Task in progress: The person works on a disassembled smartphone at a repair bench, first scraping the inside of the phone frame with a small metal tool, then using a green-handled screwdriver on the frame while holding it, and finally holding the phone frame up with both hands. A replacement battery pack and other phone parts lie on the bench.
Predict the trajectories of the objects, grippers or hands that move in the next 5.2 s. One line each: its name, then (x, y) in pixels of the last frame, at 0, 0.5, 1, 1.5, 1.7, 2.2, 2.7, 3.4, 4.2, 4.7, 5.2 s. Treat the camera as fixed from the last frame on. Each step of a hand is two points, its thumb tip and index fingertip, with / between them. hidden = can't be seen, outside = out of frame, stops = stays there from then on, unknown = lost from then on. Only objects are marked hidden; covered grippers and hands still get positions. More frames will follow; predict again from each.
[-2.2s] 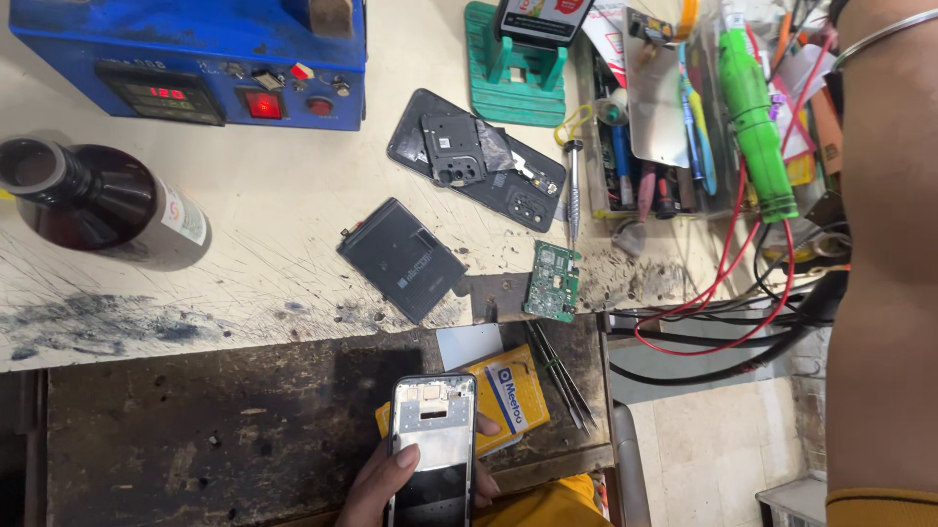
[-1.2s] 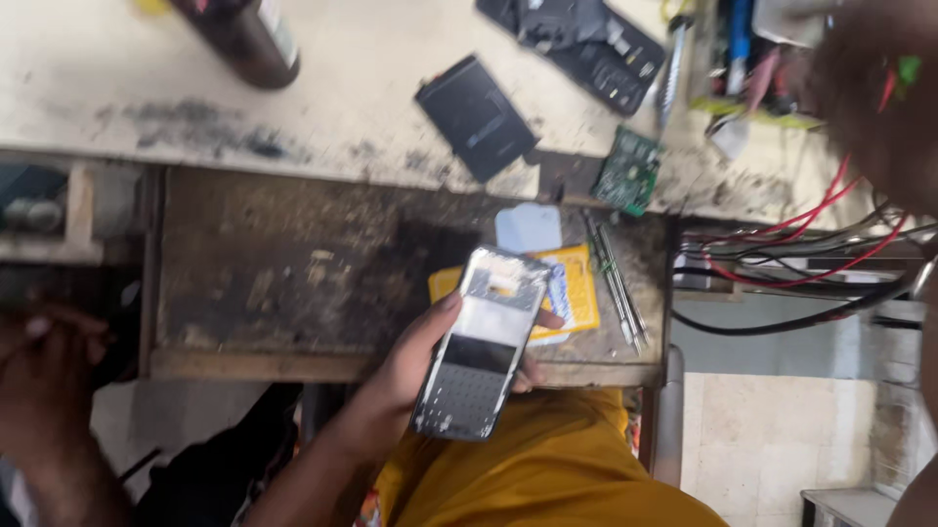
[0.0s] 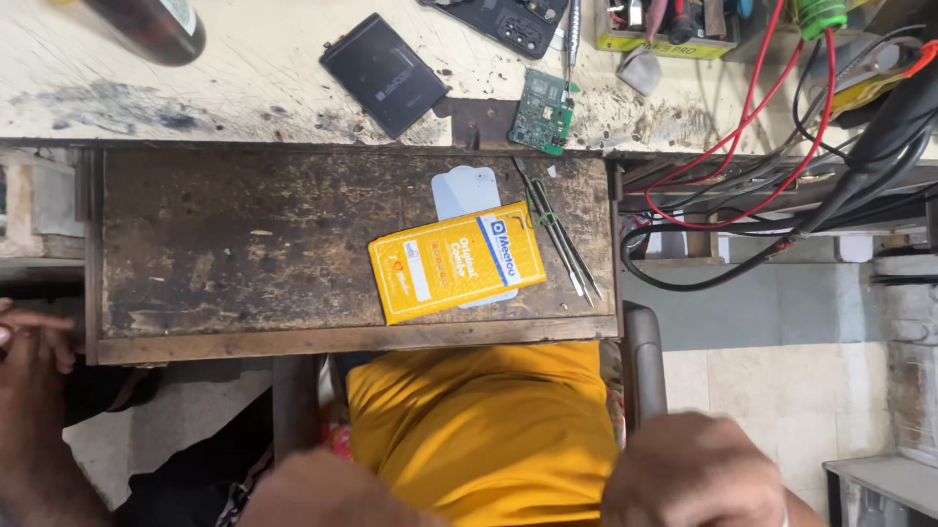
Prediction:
black and silver phone frame: (485, 347) (478, 385) (483, 373) (482, 360) (483, 359) (484, 353) (494, 352) (519, 299) (515, 300) stops
left hand: (81, 274)/(78, 216) (421, 387)/(442, 350) (433, 371)/(456, 337) (437, 355)/(462, 324) (436, 352)/(458, 322) (429, 348)/(451, 319) (437, 353)/(455, 314) (426, 334)/(423, 282) (475, 353)/(413, 263) (454, 341)/(412, 264) (402, 322)/(412, 264)
right hand: (676, 525)/(650, 500) (575, 340)/(579, 313) (597, 346)/(556, 297) (582, 323)/(551, 293) (581, 320)/(557, 289) (758, 428)/(743, 389) (592, 323)/(582, 300) (620, 312)/(617, 291) (616, 329)/(616, 310) stops

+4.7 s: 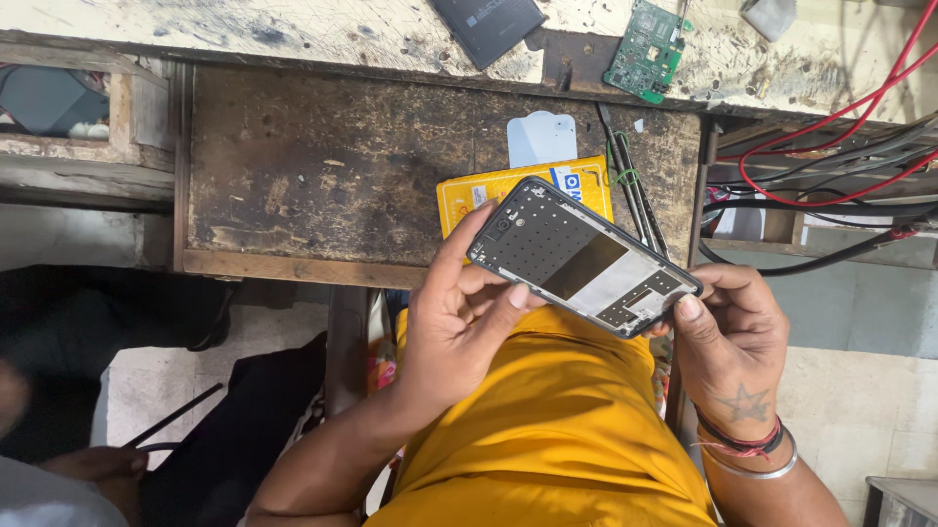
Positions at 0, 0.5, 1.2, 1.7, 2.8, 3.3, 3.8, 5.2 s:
black and silver phone frame: (583, 259) (581, 258) (584, 266) (581, 272) (572, 265) (550, 250) (544, 240) (543, 242)
left hand: (519, 291)/(483, 208) (469, 265)/(483, 209) (477, 263)/(490, 224) (482, 272)/(488, 232) (475, 274)/(479, 228) (456, 256)/(464, 219) (444, 248)/(449, 209) (439, 252)/(447, 217)
right hand: (686, 304)/(688, 284) (687, 305)/(688, 285) (687, 306)/(687, 287) (685, 305)/(686, 279) (678, 296)/(679, 270) (910, 278)/(885, 233) (868, 245)/(896, 195) (642, 279)/(634, 250)

